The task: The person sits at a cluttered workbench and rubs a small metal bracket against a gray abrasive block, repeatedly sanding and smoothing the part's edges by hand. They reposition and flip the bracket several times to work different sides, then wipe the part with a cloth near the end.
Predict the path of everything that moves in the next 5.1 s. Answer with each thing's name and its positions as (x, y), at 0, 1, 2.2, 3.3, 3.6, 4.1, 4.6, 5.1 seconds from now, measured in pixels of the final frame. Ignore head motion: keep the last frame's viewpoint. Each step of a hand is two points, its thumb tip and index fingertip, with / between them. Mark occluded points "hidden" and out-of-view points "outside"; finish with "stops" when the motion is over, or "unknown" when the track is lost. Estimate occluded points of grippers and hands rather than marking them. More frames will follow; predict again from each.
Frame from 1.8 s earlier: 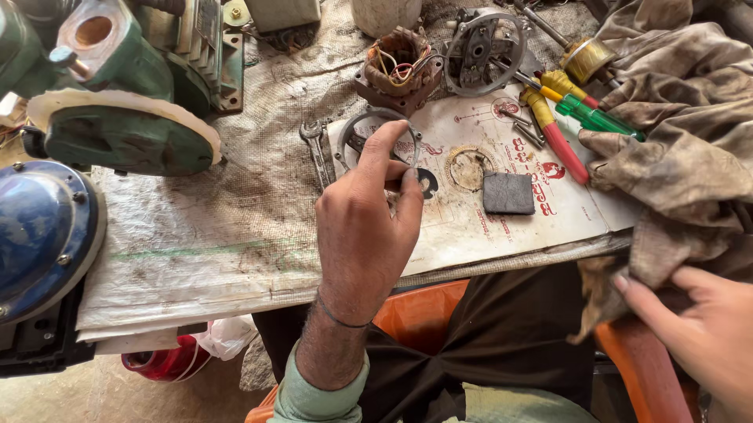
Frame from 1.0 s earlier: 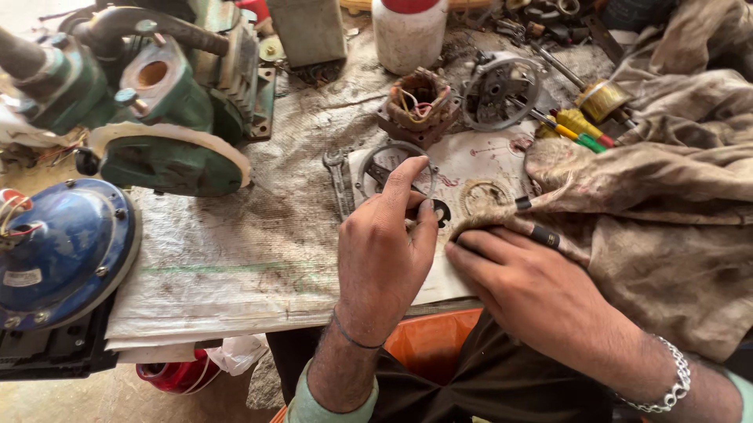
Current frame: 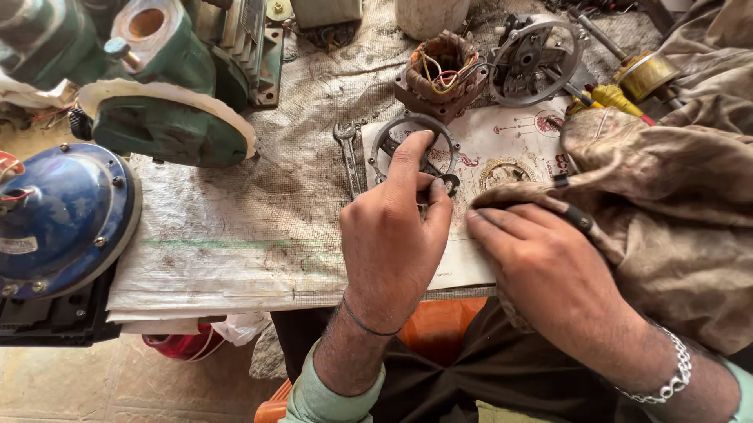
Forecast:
small metal bracket: (448, 184) (506, 233) (505, 242) (505, 238) (509, 238) (509, 239) (518, 233) (518, 229)
dirty brown cloth: (659, 200) (720, 198) (726, 227) (742, 188) (724, 175) (722, 165) (730, 179) outside
green and yellow screwdriver: (576, 94) (576, 94) (576, 94) (576, 94) (576, 94) (576, 94) (576, 94) (664, 96)
left hand: (436, 184)/(425, 129) (472, 256)/(482, 248) (475, 267)/(479, 269) (472, 264)/(480, 259) (473, 269)/(483, 262) (476, 254)/(489, 239) (478, 257)/(486, 252) (477, 257)/(488, 251)
right hand: (504, 255)/(475, 212) (740, 146)/(738, 124) (592, 381)/(594, 344) (731, 111)/outside (662, 142)/(683, 109) (603, 240)/(591, 216) (670, 170)/(679, 139) (676, 117)/(691, 75)

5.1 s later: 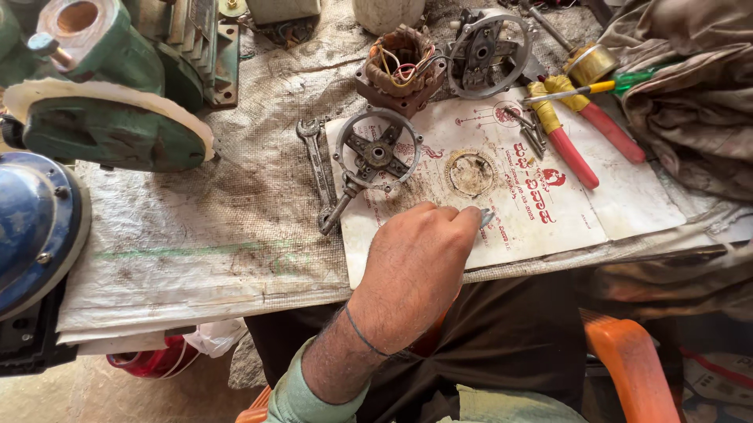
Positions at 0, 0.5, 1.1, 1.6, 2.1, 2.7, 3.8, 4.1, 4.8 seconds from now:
small metal bracket: (485, 217) (480, 229) (479, 232) (477, 232) (477, 227) (485, 228) (492, 209) (490, 207) (470, 182)
gray abrasive block: hidden (625, 159) (511, 234) (516, 247) (506, 223) (545, 200) (535, 216) (539, 222) (511, 244)
dirty brown cloth: (694, 118) (647, 112) stops
left hand: (448, 248)/(458, 241) (466, 253)/(466, 230) (469, 243)/(470, 207) (475, 248)/(478, 194) (472, 243)/(470, 176) (457, 243)/(462, 234) (479, 224)/(474, 214) (475, 220)/(473, 211) (451, 202)/(449, 188)
right hand: (622, 105)/(633, 65) (605, 190)/(625, 137) (516, 245)/(517, 225) (522, 254)/(500, 235) (518, 230)/(491, 204) (527, 206)/(539, 193) (519, 222)/(528, 203) (521, 221)/(529, 205) (499, 248)/(497, 226)

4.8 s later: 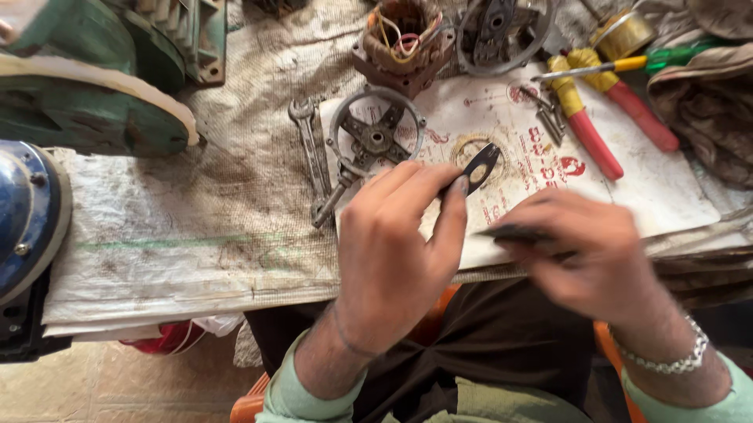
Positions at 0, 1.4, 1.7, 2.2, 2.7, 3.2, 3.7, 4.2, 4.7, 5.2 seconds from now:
small metal bracket: (478, 170) (493, 216) (501, 225) (491, 230) (491, 229) (492, 228) (490, 227) (491, 228) (493, 224) (493, 221)
gray abrasive block: (520, 236) (592, 160) (548, 183) (519, 241) (520, 241) (526, 246) (517, 239) (517, 247) (551, 207) (528, 219)
left hand: (457, 192)/(454, 177) (480, 237)/(466, 240) (473, 249)/(470, 248) (474, 240)/(468, 235) (475, 234)/(471, 234) (476, 239)/(471, 235) (469, 235)/(469, 235) (465, 235)/(468, 235) (489, 240)/(470, 230) (491, 241)/(479, 223)
right hand: (507, 240)/(506, 216) (568, 174)/(581, 146) (549, 197)/(546, 177) (551, 243)/(518, 227) (550, 259)/(508, 228) (548, 253)/(509, 228) (552, 253)/(508, 228) (558, 260)/(508, 233) (567, 219)/(536, 197) (552, 233)/(517, 211)

